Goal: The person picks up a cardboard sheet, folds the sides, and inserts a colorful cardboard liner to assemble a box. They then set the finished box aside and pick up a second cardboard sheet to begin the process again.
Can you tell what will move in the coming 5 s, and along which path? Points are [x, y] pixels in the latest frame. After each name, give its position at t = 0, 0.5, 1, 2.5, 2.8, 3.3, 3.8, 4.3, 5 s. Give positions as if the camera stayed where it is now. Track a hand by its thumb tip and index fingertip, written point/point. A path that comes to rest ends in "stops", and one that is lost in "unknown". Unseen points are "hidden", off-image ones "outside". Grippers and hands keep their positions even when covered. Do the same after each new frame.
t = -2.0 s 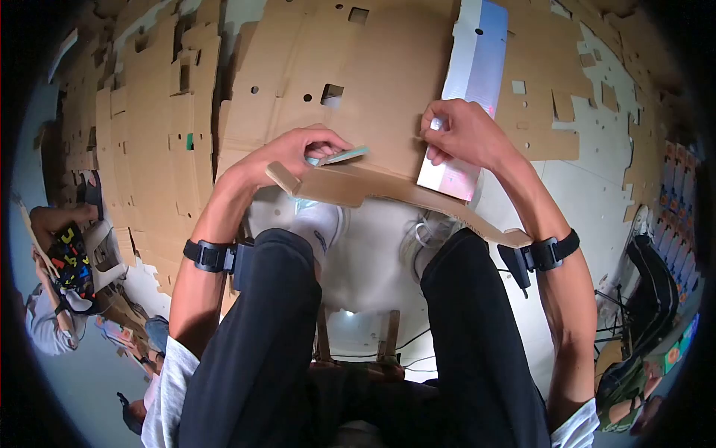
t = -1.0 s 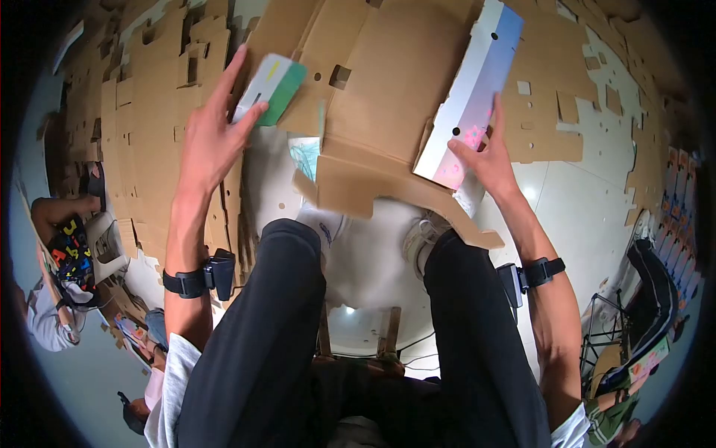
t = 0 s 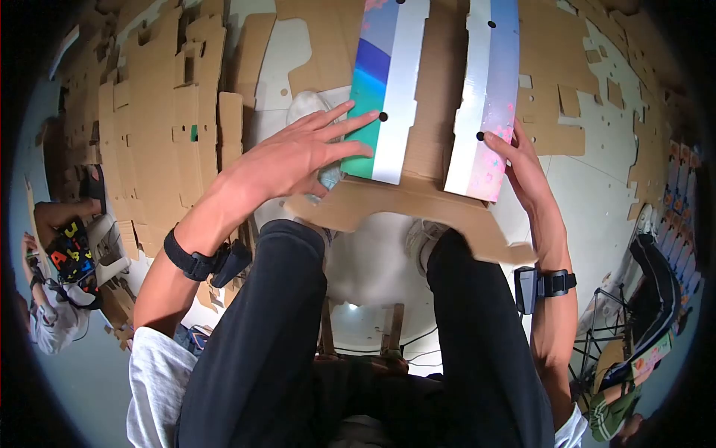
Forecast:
colorful printed cardboard peach box: [432, 106] [444, 96] [450, 88] [444, 89] [445, 87] [450, 100] [443, 105] [438, 103] [435, 103]
left hand: [318, 182]/[362, 156] [391, 154]/[394, 116] [400, 139]/[393, 123] [374, 85]/[374, 89] [389, 85]/[386, 54] [434, 145]/[428, 128] [428, 137]/[405, 130] [412, 126]/[416, 114] [313, 78]/[322, 67]
right hand: [486, 135]/[496, 113] [502, 131]/[506, 124] [538, 132]/[544, 120] [516, 118]/[518, 112] [512, 118]/[518, 96] [461, 124]/[464, 119] [487, 94]/[509, 66] [497, 70]/[490, 78] [498, 67]/[486, 79]

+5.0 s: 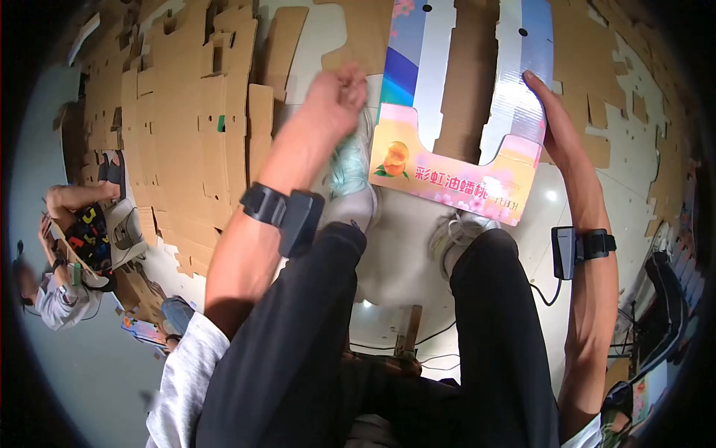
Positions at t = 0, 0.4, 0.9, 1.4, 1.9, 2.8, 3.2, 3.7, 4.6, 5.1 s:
colorful printed cardboard peach box: [464, 106] [464, 102] [473, 91] outside outside outside outside outside outside [452, 27]
left hand: [345, 75]/[353, 64] [369, 101]/[374, 103] [360, 74]/[380, 76] outside unknown
right hand: [528, 74]/[515, 85] [528, 75]/[515, 85] [537, 77]/[534, 78] [554, 67]/[550, 24] [585, 63]/[605, 27] unknown

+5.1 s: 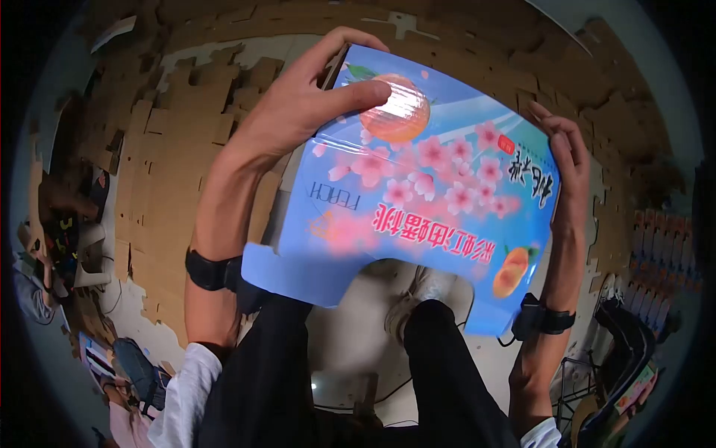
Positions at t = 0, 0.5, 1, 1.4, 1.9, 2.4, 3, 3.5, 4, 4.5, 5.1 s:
colorful printed cardboard peach box: [425, 179] [378, 164] [479, 151] [460, 226] [417, 232] [424, 230] stops
left hand: [388, 86]/[387, 55] [359, 64]/[375, 67] [429, 127]/[428, 23] [382, 83]/[381, 60] [372, 163]/[360, 160] [382, 159]/[369, 162] [378, 167]/[360, 172] [384, 147]/[371, 160] [383, 160]/[369, 157] [411, 211]/[436, 177] [414, 217]/[414, 208]
right hand: [554, 134]/[539, 121] [490, 236]/[565, 148] [585, 168]/[608, 132] [573, 143]/[555, 143] [473, 158]/[477, 173] [483, 156]/[482, 182] [487, 166]/[484, 175] [490, 170]/[486, 175] [488, 170]/[487, 174] [442, 200]/[460, 167] [449, 204]/[464, 170]

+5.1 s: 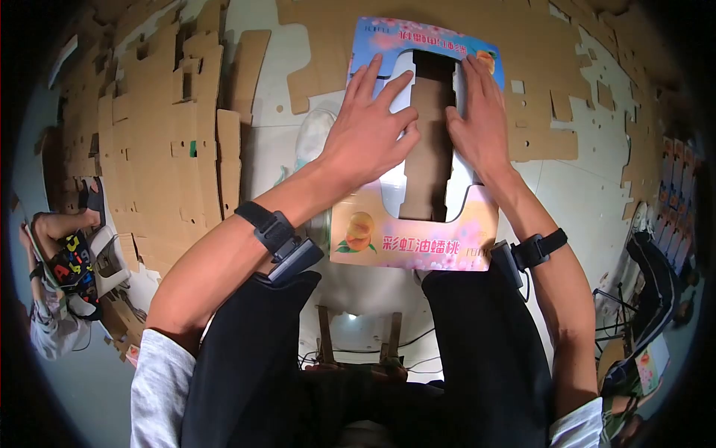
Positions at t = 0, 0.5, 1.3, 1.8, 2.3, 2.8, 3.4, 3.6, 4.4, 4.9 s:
colorful printed cardboard peach box: [423, 146] [411, 140] [604, 158] [617, 238] stops
colorful printed cardboard peach box: [520, 67] [520, 67] [520, 67] [520, 67] [422, 33] [429, 89] [424, 63] [389, 59] [401, 72] [390, 93]
left hand: [410, 126]/[410, 115] [374, 99]/[390, 97] [225, 126]/[224, 107] [275, 105]/[276, 88] [295, 59]/[303, 63] [255, 102]/[282, 118] [303, 166]/[314, 154] [305, 171]/[314, 170] [326, 136]/[324, 89] [311, 162]/[304, 155]
right hand: [457, 106]/[470, 61] [424, 140]/[440, 143] [603, 180]/[603, 185] [541, 198]/[538, 206] [497, 119]/[489, 120] [520, 193]/[515, 176] [595, 112]/[599, 91] [522, 141]/[512, 142] [491, 149]/[482, 123] [517, 219]/[505, 181]

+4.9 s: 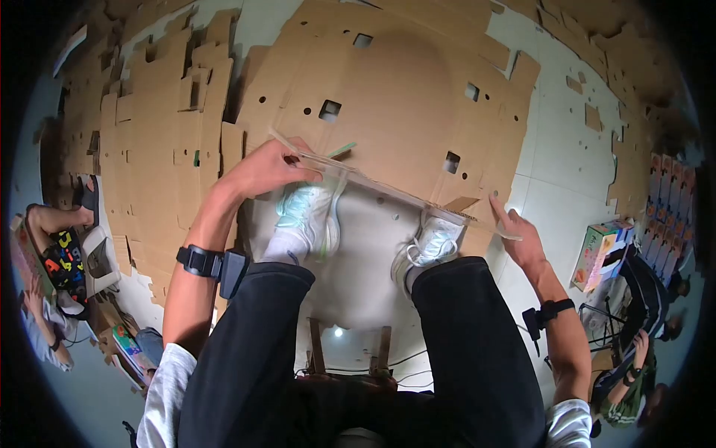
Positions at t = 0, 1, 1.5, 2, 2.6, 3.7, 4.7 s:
colorful printed cardboard peach box: [392, 118] [399, 138] [398, 130] [399, 126] [400, 123] [405, 134] [422, 140]
left hand: [313, 178]/[307, 171] [326, 197]/[345, 175] [331, 186]/[340, 166] [273, 118]/[274, 102] [281, 156]/[293, 159] [293, 138]/[289, 110] [382, 220]/[400, 197]
right hand: [504, 236]/[493, 201] [490, 189]/[491, 186] [460, 197]/[449, 188] [459, 184]/[488, 156] [468, 186]/[478, 158] [466, 186]/[482, 161] [457, 180]/[473, 149]

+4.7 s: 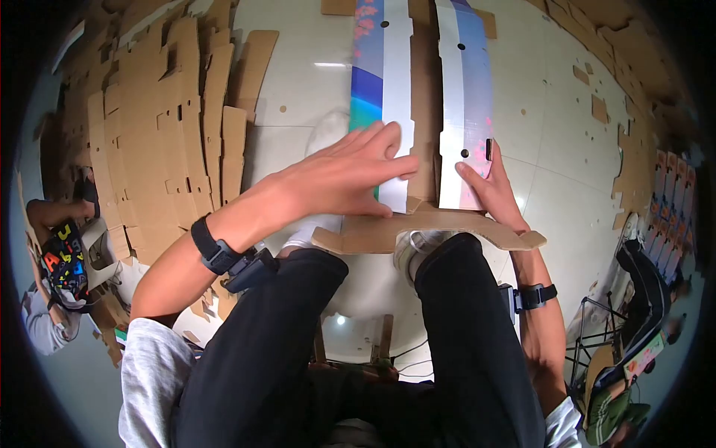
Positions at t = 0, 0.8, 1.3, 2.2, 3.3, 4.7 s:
colorful printed cardboard peach box: [423, 123] [427, 124] [424, 124] [425, 115] [424, 114] [519, 1]
left hand: [381, 206]/[399, 182] [424, 199]/[453, 169] [423, 179]/[455, 163] [400, 166]/[405, 154] [358, 140]/[348, 129] [372, 80]/outside
right hand: [459, 166]/[476, 134] [475, 155]/[488, 128] [492, 143]/[488, 128] [488, 169]/[505, 150] [494, 148]/[493, 137] [568, 102]/[575, 80]

